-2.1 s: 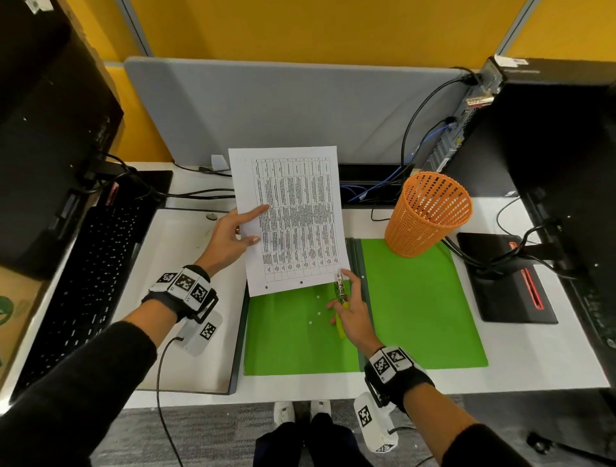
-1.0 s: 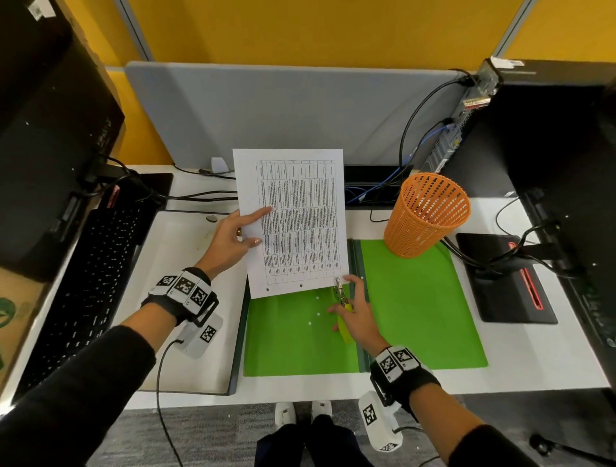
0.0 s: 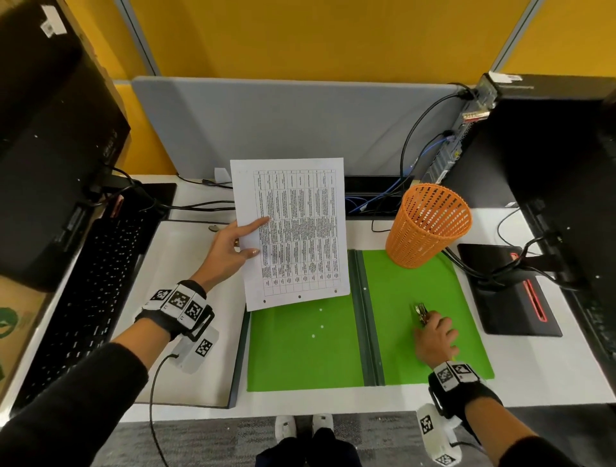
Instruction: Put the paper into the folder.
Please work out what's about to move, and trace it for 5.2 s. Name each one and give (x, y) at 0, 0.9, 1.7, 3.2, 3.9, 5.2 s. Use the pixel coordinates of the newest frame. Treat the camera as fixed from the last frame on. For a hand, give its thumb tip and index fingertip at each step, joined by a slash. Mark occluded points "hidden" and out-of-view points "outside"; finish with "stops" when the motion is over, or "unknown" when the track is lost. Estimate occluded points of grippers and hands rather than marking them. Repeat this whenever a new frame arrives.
printed white paper sheet: (292, 232) (311, 238) (310, 249) (286, 228) (262, 241) (207, 283)
left hand: (260, 253)/(269, 216) (268, 263)/(285, 247) (268, 271)/(288, 259) (247, 244)/(260, 236) (222, 256)/(236, 249) (157, 293)/(154, 284)
right hand: (418, 330)/(432, 320) (346, 257)/(346, 240) (349, 269)/(344, 263) (341, 290)/(339, 290) (459, 204)/(458, 203) (239, 304)/(235, 285)

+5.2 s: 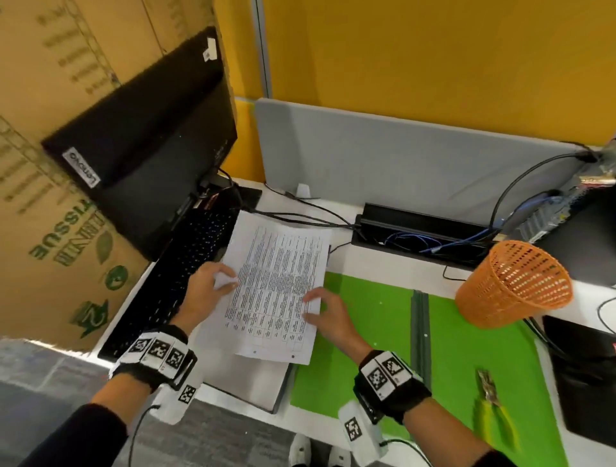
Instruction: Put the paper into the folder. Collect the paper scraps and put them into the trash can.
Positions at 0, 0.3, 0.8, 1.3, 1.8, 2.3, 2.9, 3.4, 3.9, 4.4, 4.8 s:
printed white paper sheet: (275, 287) (262, 304) (263, 307) (253, 304) stops
left hand: (236, 285)/(236, 277) (239, 300)/(240, 286) (256, 302)/(249, 278) (357, 348)/(363, 312) (361, 385)/(370, 319) (354, 388)/(369, 318) stops
right hand: (304, 316)/(304, 297) (281, 333)/(287, 312) (306, 317)/(300, 309) (441, 341)/(441, 330) (425, 341)/(425, 334) (431, 340)/(426, 338) (443, 336)/(441, 334) (426, 339)/(426, 337) (434, 343)/(428, 342) (433, 330)/(427, 329) (435, 367)/(428, 345)

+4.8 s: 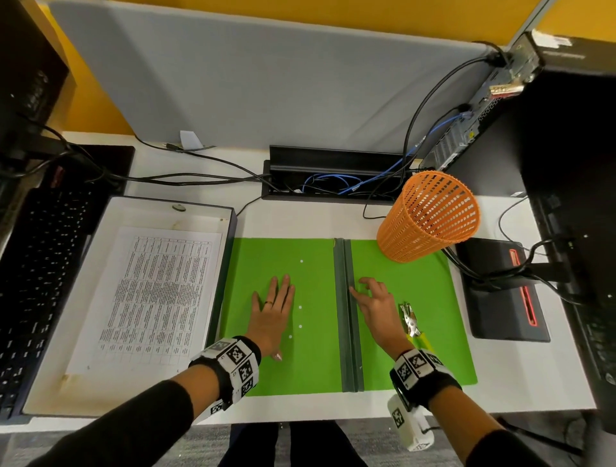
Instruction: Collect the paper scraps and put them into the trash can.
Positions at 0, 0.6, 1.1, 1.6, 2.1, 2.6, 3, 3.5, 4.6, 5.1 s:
right hand: (362, 312)/(353, 293) (353, 298)/(356, 295) (367, 293)/(364, 293) (354, 300)/(354, 296) (367, 301)/(356, 300) (367, 298)/(362, 297) (354, 302)/(354, 298) (355, 301)/(355, 298) (441, 204)/(442, 202) (417, 205)/(419, 205)

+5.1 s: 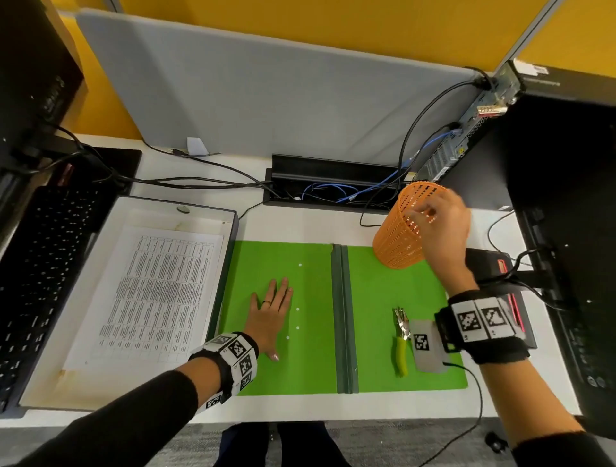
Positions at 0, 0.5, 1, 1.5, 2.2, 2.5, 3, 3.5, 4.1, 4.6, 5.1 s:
left hand: (278, 360)/(287, 286) (279, 358)/(282, 285) (277, 358)/(281, 284) (277, 358)/(282, 284) (285, 330)/(293, 274) (284, 322)/(294, 272) (278, 320)/(293, 273) (278, 319)/(293, 272) (278, 324)/(288, 275) (279, 350)/(280, 286) (281, 350)/(281, 286)
right hand: (412, 212)/(414, 212) (306, 271)/(302, 264) (298, 269)/(299, 268) (314, 267)/(303, 267) (347, 233)/(332, 227) (429, 212)/(428, 203) (433, 211)/(431, 217) (434, 222)/(431, 217) (339, 251)/(339, 254) (298, 317)/(297, 312) (301, 315)/(300, 315)

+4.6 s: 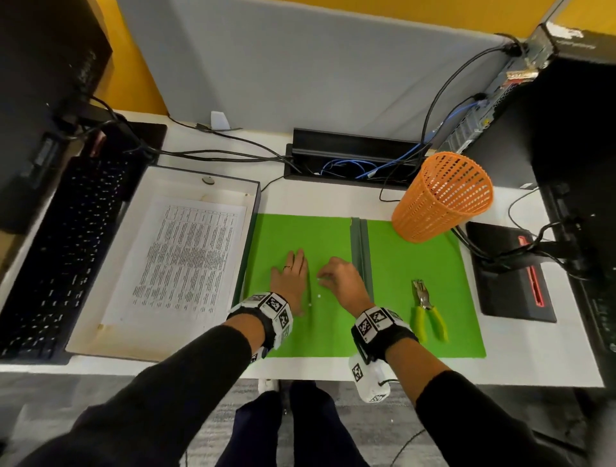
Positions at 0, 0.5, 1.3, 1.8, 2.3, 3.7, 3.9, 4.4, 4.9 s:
left hand: (301, 315)/(302, 255) (302, 315)/(302, 255) (302, 314)/(303, 253) (303, 314)/(303, 253) (302, 314)/(303, 253) (310, 300)/(314, 263) (315, 295)/(321, 280) (322, 300)/(321, 296) (316, 295)/(318, 293)
right hand: (319, 284)/(318, 279) (322, 283)/(321, 283) (323, 279)/(320, 281) (324, 277)/(322, 276) (322, 277)/(321, 277) (339, 293)/(336, 289) (349, 283)/(347, 283) stops

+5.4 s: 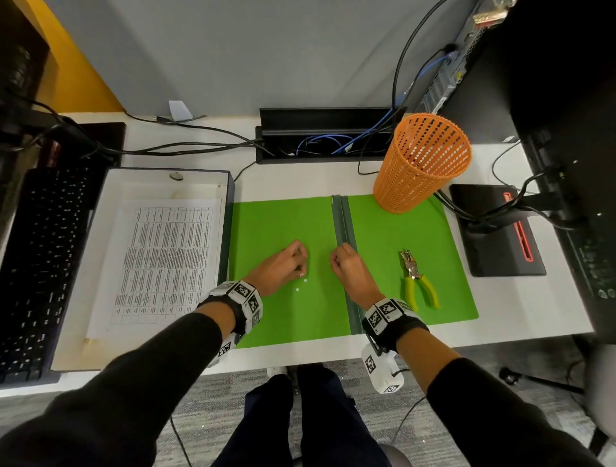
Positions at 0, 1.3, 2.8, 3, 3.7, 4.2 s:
left hand: (304, 276)/(301, 272) (308, 269)/(303, 268) (428, 143)/(436, 137) (430, 141)/(432, 145) (428, 140)/(423, 143) (286, 255)/(290, 235)
right hand: (336, 260)/(332, 261) (334, 258)/(331, 259) (445, 151)/(451, 140) (446, 151)/(450, 144) (444, 153)/(446, 155) (307, 281)/(304, 280)

